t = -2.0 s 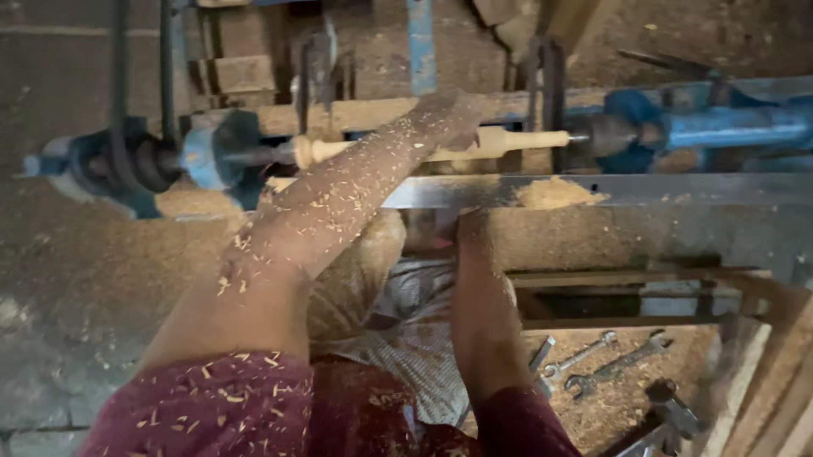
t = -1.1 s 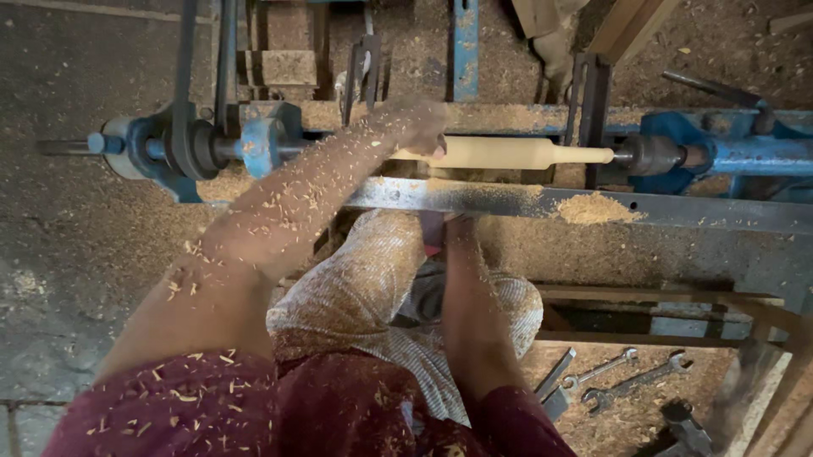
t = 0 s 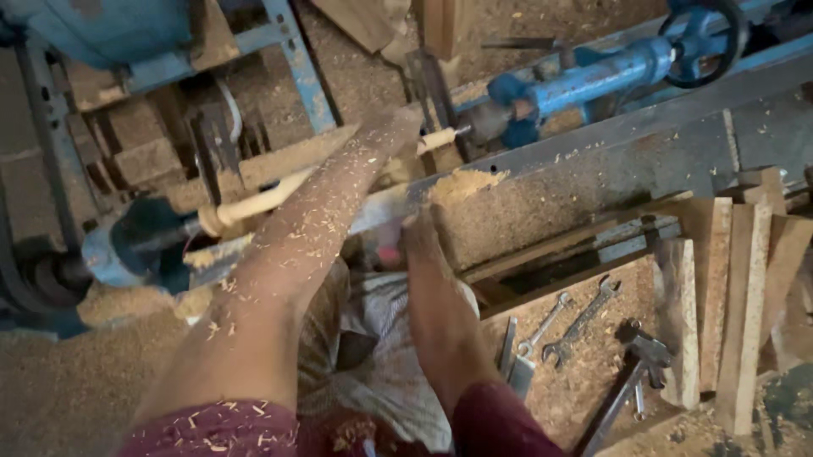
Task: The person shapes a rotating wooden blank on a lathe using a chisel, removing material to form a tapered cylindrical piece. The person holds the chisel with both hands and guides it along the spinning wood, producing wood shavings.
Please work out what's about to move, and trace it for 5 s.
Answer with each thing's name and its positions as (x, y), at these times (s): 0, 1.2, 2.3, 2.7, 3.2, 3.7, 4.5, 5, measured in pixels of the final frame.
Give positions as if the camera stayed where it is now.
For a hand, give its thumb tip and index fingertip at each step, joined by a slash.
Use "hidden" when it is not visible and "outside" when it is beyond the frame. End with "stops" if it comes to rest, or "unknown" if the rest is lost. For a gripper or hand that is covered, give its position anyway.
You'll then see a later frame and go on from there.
maroon sandpaper strip: (387, 244) (554, 283) (457, 198) (434, 233) (439, 250) stops
left hand: (415, 149)/(407, 131) (486, 266)/(507, 241) (448, 169)/(452, 151) (414, 177)/(407, 160) (412, 170)/(409, 156) (406, 174)/(404, 159) (419, 168)/(417, 156) (444, 162)/(448, 147)
right hand: (405, 187)/(403, 185) (592, 267)/(583, 259) (456, 174)/(457, 193) (411, 178)/(422, 179) (411, 183)/(417, 179) (413, 184)/(415, 183) (417, 181)/(422, 188) (431, 178)/(438, 186)

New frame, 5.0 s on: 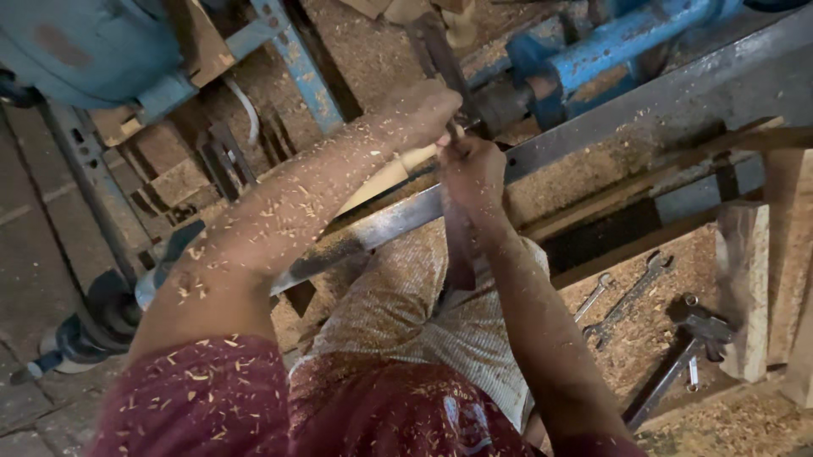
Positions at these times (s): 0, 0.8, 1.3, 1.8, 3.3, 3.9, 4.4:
maroon sandpaper strip: (456, 226) (463, 223) (458, 224) (468, 222) (504, 223) (501, 234) (492, 216)
left hand: (450, 128)/(452, 109) (430, 138)/(423, 135) (430, 136)/(434, 122) (446, 135)/(447, 117) (457, 121)/(455, 122) (444, 136)/(442, 143) (441, 145)/(437, 139)
right hand: (438, 146)/(448, 154) (429, 149)/(442, 151) (433, 139)/(437, 150) (446, 142)/(455, 148) (452, 169)/(459, 138) (448, 183)/(449, 147) (461, 166)/(460, 138)

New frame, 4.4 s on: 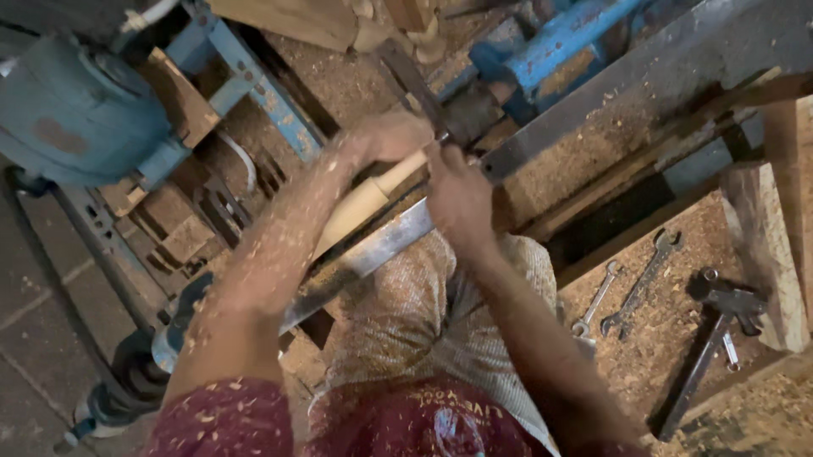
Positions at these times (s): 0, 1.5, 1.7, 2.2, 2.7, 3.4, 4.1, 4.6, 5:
maroon sandpaper strip: (480, 216) (482, 191) (489, 224) (489, 239) (491, 234) (485, 231) (446, 233) (473, 227) (453, 227)
left hand: (421, 157)/(417, 153) (451, 111)/(446, 113) (441, 135)/(436, 140) (421, 144)/(422, 153) (421, 141)/(429, 151) (422, 138)/(419, 154) (411, 166)/(403, 157) (429, 138)/(429, 143) (441, 143)/(437, 133)
right hand: (438, 172)/(433, 147) (453, 166)/(448, 139) (442, 177)/(442, 141) (429, 185)/(429, 151) (433, 185)/(425, 149) (439, 187)/(425, 149) (408, 170)/(423, 178) (426, 154)/(445, 163) (438, 155)/(449, 156)

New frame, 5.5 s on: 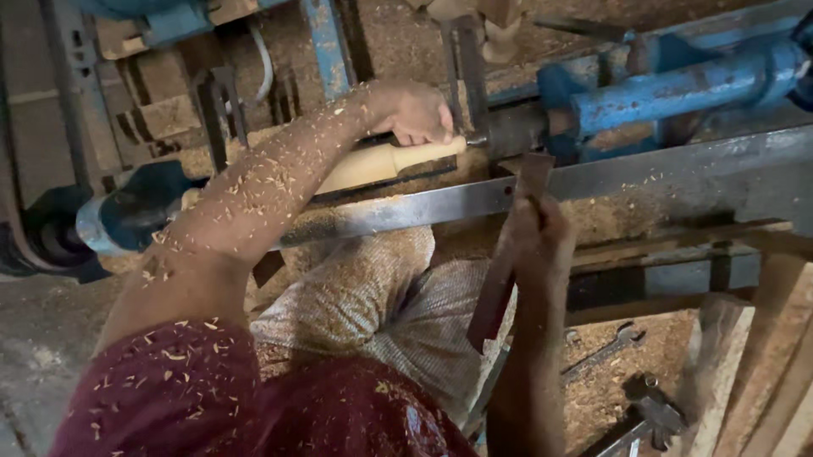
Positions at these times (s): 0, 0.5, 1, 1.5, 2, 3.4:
maroon sandpaper strip: (506, 254) (578, 367) (602, 425) stops
wide flat chisel: hidden hidden (529, 379) (557, 373) (463, 227) (460, 222)
left hand: (448, 142)/(448, 139) (427, 136)/(427, 134) (449, 212)/(423, 152) (520, 276)/(533, 241) (430, 234)/(464, 210) (435, 225)/(460, 198)
right hand: (523, 202)/(518, 202) (593, 329)/(605, 308) (499, 386)/(526, 378) (511, 371)/(532, 348) (453, 288)/(464, 258) (451, 285)/(475, 254)

